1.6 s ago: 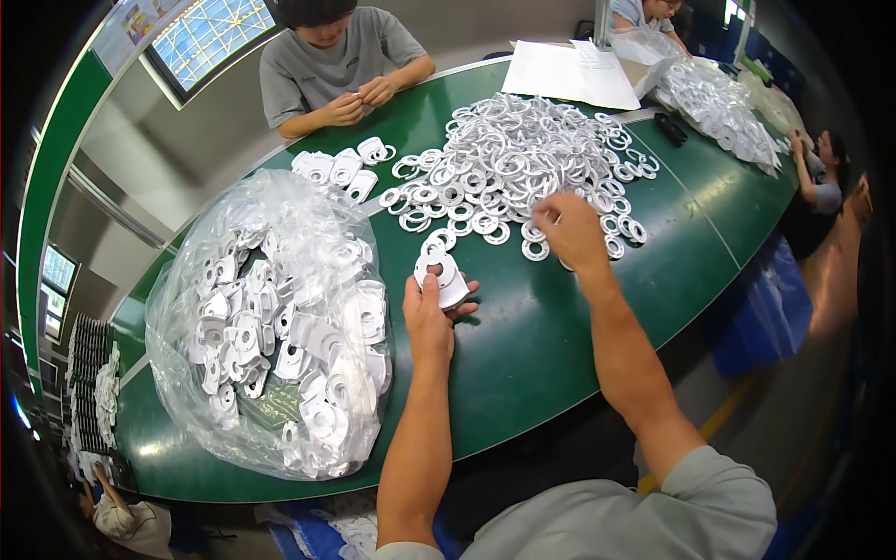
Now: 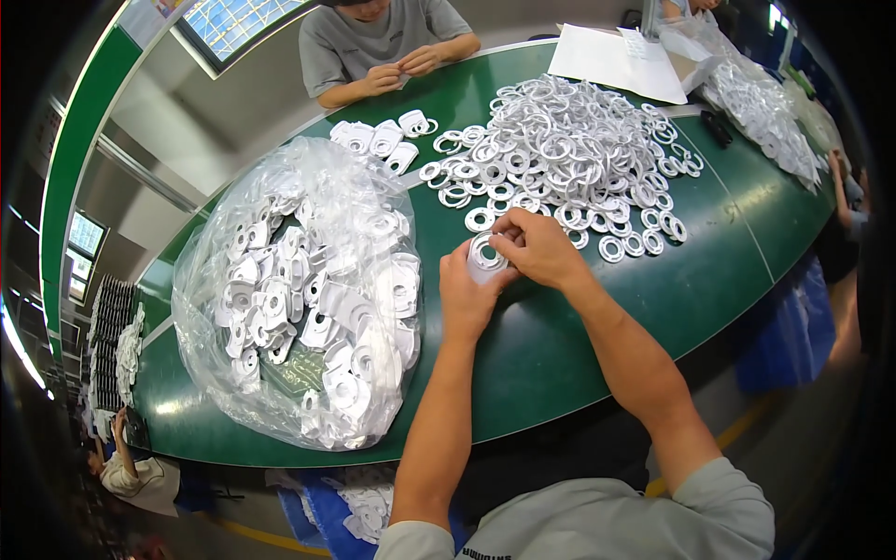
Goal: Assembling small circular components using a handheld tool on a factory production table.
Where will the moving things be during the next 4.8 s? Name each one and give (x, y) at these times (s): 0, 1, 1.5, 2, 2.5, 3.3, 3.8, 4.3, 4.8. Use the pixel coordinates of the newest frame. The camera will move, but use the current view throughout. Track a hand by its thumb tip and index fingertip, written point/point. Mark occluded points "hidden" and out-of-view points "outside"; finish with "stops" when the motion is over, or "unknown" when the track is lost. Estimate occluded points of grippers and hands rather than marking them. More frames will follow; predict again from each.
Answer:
white plastic plate with round hole: (486, 262) (471, 261) (474, 260) (460, 258) (486, 261) (492, 266) (482, 260) (484, 276) (480, 267)
white plastic ring: (486, 252) (465, 248) (468, 247) (454, 243) (482, 247) (490, 251) (481, 250) (487, 265) (485, 258)
thin white C-shaped clip: hidden hidden (571, 169) (489, 247) (509, 225) (490, 247) (481, 246) (487, 262) (485, 256)
left hand: (505, 269)/(469, 240) (456, 248)/(462, 242) (458, 247)/(465, 241) (442, 248)/(458, 243) (464, 246)/(480, 243) (478, 253)/(490, 244) (471, 249)/(474, 229) (468, 249)/(484, 244) (477, 256)/(473, 242)
right hand: (494, 243)/(498, 235) (522, 208)/(527, 200) (566, 167)/(569, 172) (502, 258)/(495, 250) (526, 215)/(526, 219) (502, 256)/(507, 244) (483, 267)/(504, 252) (508, 255)/(507, 266) (503, 258)/(502, 262)

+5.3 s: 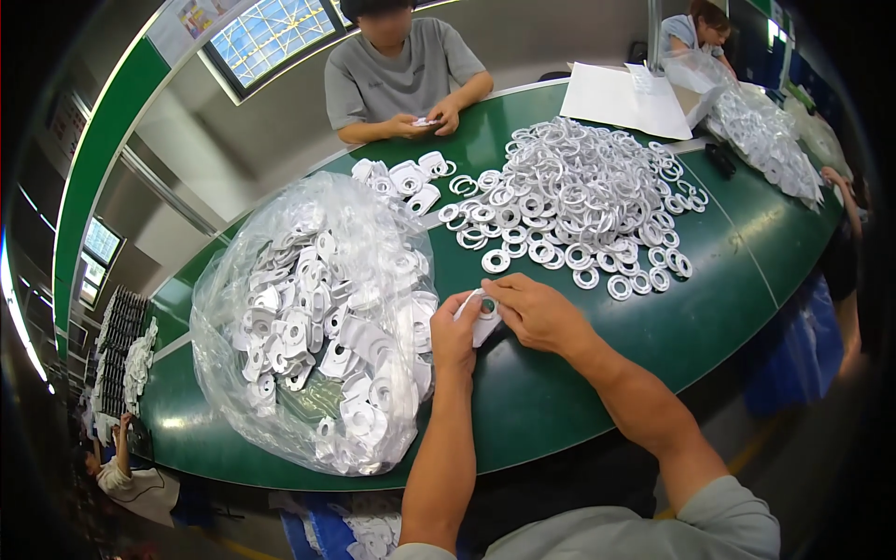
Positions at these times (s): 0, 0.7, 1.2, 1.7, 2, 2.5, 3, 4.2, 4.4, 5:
white plastic plate with round hole: (480, 316) (486, 328) (476, 319) (482, 325) (486, 322) (489, 357) (480, 342) (505, 308) stops
white plastic ring: (484, 307) (489, 319) (480, 312) (484, 321) (489, 317) (491, 355) (488, 336) (502, 301) stops
thin white C-shaped clip: (483, 302) (487, 314) (480, 308) (484, 315) (487, 312) (490, 351) (488, 334) (501, 298) stops
left hand: (481, 299)/(483, 294) (476, 307)/(480, 309) (469, 308)/(471, 299) (484, 312)/(482, 307) (486, 308)/(482, 305) (486, 330)/(489, 327) (478, 333)/(479, 318) (504, 307)/(488, 293) (508, 308)/(494, 291) (499, 306)/(490, 292)
right hand: (504, 302)/(490, 287) (490, 296)/(496, 298) (499, 307)/(497, 299) (501, 316)/(507, 310) (498, 307)/(502, 304) (508, 347)/(519, 353) (498, 323)/(509, 329) (506, 288)/(507, 282) (509, 286)/(512, 285) (514, 286)/(521, 290)

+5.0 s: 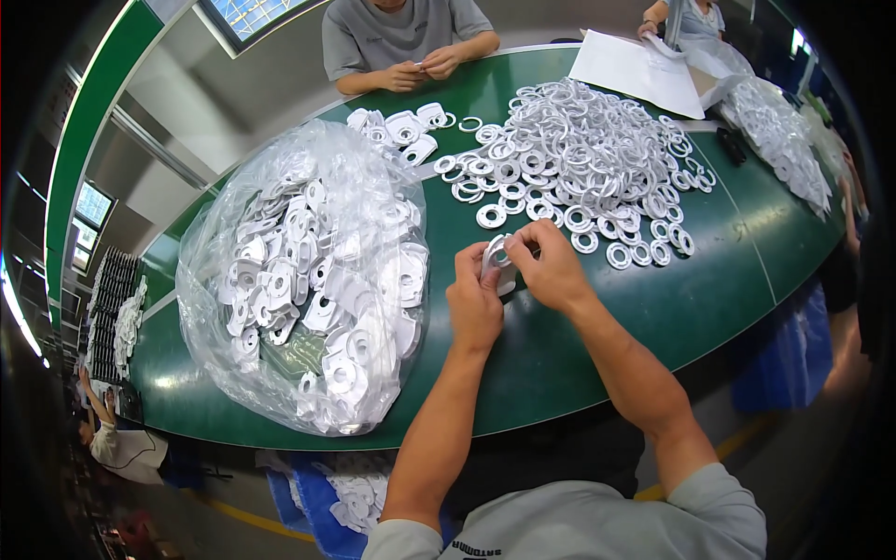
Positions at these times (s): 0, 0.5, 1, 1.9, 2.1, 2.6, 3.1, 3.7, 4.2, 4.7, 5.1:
white plastic plate with round hole: (498, 266) (489, 280) (496, 305) hidden hidden hidden hidden hidden hidden hidden hidden
white plastic ring: (497, 255) (490, 264) (499, 292) hidden hidden hidden hidden hidden hidden hidden hidden
thin white C-shaped clip: (497, 252) (490, 261) (499, 289) hidden hidden hidden hidden hidden hidden hidden hidden
white plastic plate with round hole: hidden hidden hidden hidden hidden (442, 269) (481, 266) (478, 264) (483, 261) (490, 265) (492, 262)
white plastic ring: hidden hidden hidden hidden hidden hidden hidden hidden (629, 255) (505, 238) (489, 246)
left hand: (493, 263)/(485, 247) (475, 262)/(483, 246) (490, 272)/(489, 276) (311, 333)/(301, 320) (328, 313)/(306, 301) (425, 267)/(423, 218) (459, 254)/(476, 225) (453, 250)/(485, 231) (460, 247)/(492, 232) (472, 247)/(496, 228) (480, 245)/(490, 234)
right hand: (510, 243)/(518, 248) (498, 260)/(498, 249) (498, 266)/(507, 267) (529, 216)/(528, 236) (562, 189)/(556, 208) (624, 172)/(631, 164) (637, 257)/(646, 241) (640, 253)/(648, 247) (628, 255)/(637, 243) (518, 229)/(519, 223) (508, 230)/(513, 217)

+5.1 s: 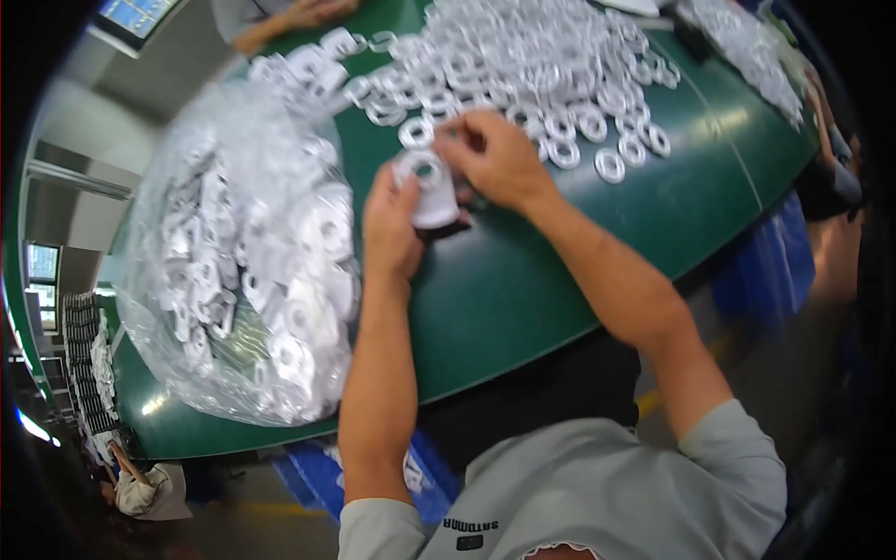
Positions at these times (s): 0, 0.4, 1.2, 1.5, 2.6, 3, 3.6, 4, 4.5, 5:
white plastic plate with round hole: (430, 189) (399, 184) (408, 187) (408, 189) (424, 187) (432, 186) (440, 188) (448, 188) (435, 194) (440, 203)
white plastic ring: (423, 171) (389, 167) (401, 171) (402, 173) (420, 172) (426, 168) (436, 172) (447, 175) (438, 179) (444, 192)
thin white C-shaped clip: hidden hidden (576, 59) (557, 78) (463, 161) (454, 167) (437, 168) (448, 172) (437, 176) (444, 189)
left hand: (411, 172)/(423, 158) (382, 170)/(391, 159) (398, 171)/(404, 163) (398, 174)/(404, 164) (419, 172)/(423, 160) (405, 168)/(427, 160) (414, 171)/(439, 165) (432, 180)/(438, 156) (422, 180)/(422, 153) (422, 182)/(431, 169)
right hand: (442, 148)/(447, 133) (528, 84)/(534, 85) (572, 61)/(585, 51) (563, 64)/(563, 64) (473, 144)/(466, 140) (464, 149)/(465, 153) (454, 165)/(468, 164) (444, 204)/(456, 185) (456, 184)/(452, 179) (461, 185)/(461, 191)

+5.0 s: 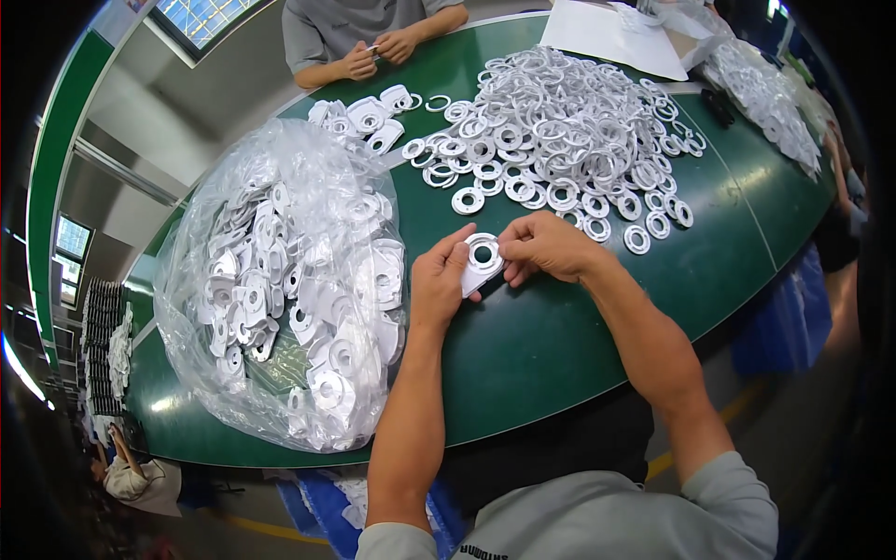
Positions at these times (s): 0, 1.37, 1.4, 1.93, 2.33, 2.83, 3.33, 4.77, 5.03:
white plastic plate with round hole: hidden hidden hidden hidden hidden (472, 247) (496, 243) (464, 240) (484, 241)
white plastic ring: hidden hidden hidden hidden hidden (518, 179) (497, 229) (458, 229) (483, 227)
left hand: (464, 243)/(473, 230) (459, 257)/(458, 256) (461, 264)/(460, 262) (269, 391)/(268, 386) (274, 311)/(249, 300) (479, 251)/(472, 225) (511, 267)/(463, 210) (479, 236)/(467, 220) (488, 234)/(475, 218)
right hand: (500, 249)/(498, 253) (477, 237)/(478, 231) (481, 233)/(479, 230) (515, 186)/(513, 202) (572, 145)/(571, 155) (521, 189)/(525, 184) (510, 219)/(515, 220) (605, 201)/(610, 199) (624, 211)/(629, 204)

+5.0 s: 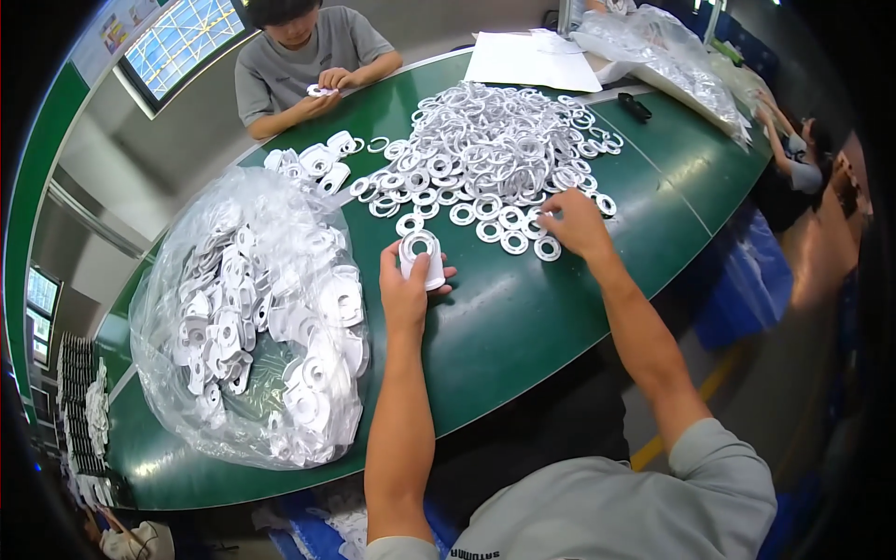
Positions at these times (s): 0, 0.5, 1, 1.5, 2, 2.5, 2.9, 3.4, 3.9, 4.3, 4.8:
white plastic plate with round hole: (423, 260) (417, 261) (417, 263) (417, 265) (398, 262) (420, 262) (427, 264) (431, 265) (433, 270) (439, 262) (411, 255)
white plastic ring: (420, 248) (414, 248) (414, 250) (413, 252) (393, 249) (416, 249) (425, 250) (430, 253) (432, 257) (437, 248) (414, 252)
thin white C-shaped clip: hidden hidden hidden (494, 151) (423, 246) (458, 218) (431, 242) (432, 252) (435, 256) (437, 246) (416, 250)
right hand: (546, 215)/(551, 208) (536, 153)/(546, 160) (520, 153)/(528, 150) (488, 154)/(492, 155) (440, 250)/(432, 243) (465, 204)/(464, 209) (445, 230)/(449, 234) (445, 240)/(452, 246) (448, 244)/(456, 248) (439, 253)/(446, 245) (414, 275)/(426, 254)

